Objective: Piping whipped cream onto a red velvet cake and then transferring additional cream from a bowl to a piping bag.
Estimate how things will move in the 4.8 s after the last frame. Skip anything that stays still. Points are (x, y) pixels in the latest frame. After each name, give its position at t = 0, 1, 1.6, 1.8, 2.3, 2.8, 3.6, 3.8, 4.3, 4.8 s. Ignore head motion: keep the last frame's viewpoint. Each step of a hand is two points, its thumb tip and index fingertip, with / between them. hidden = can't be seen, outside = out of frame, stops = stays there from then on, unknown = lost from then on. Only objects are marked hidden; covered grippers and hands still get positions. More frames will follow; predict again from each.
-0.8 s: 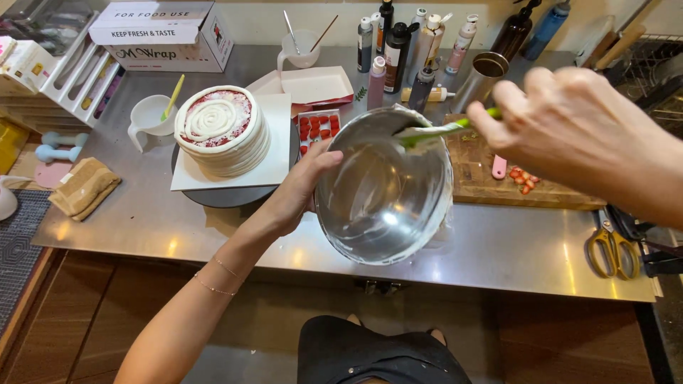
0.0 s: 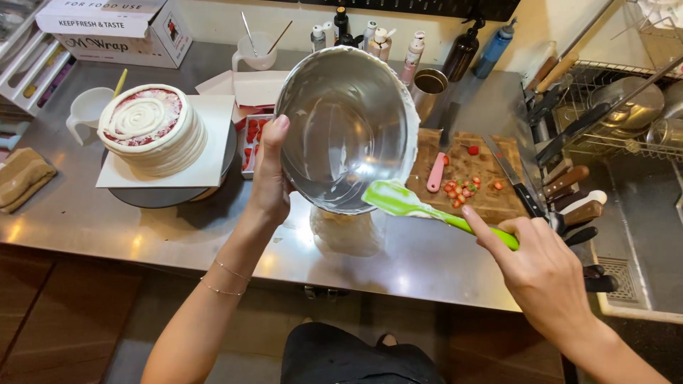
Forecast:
stainless steel mixing bowl: (346, 130) (381, 136) (274, 124) (180, 136) (233, 233) (460, 259) (444, 243) stops
green silicone spatula: (438, 214) (495, 109) (398, 229) (376, 222) (388, 240) (489, 270) (461, 252) stops
clear piping bag with whipped cream: (345, 226) (345, 226) (345, 226) (345, 226) (345, 226) (345, 226) (335, 218) (337, 195) (361, 114) (380, 107)
left hand: (281, 122)/(301, 115) (338, 134)/(325, 95) (209, 149)/(230, 130) (118, 196)/(141, 163) (165, 296)/(188, 262) (419, 266)/(410, 256) (288, 204)/(319, 206) (287, 176)/(317, 179) (299, 109)/(325, 104) (304, 143)/(320, 111)
right hand: (512, 248)/(472, 205) (535, 142)/(532, 99) (426, 243)/(410, 247) (394, 241)/(394, 222) (403, 264)/(403, 245) (524, 278)/(529, 260) (387, 229)/(360, 229) (386, 206)/(365, 200) (418, 157)/(399, 128) (364, 149)/(377, 118)

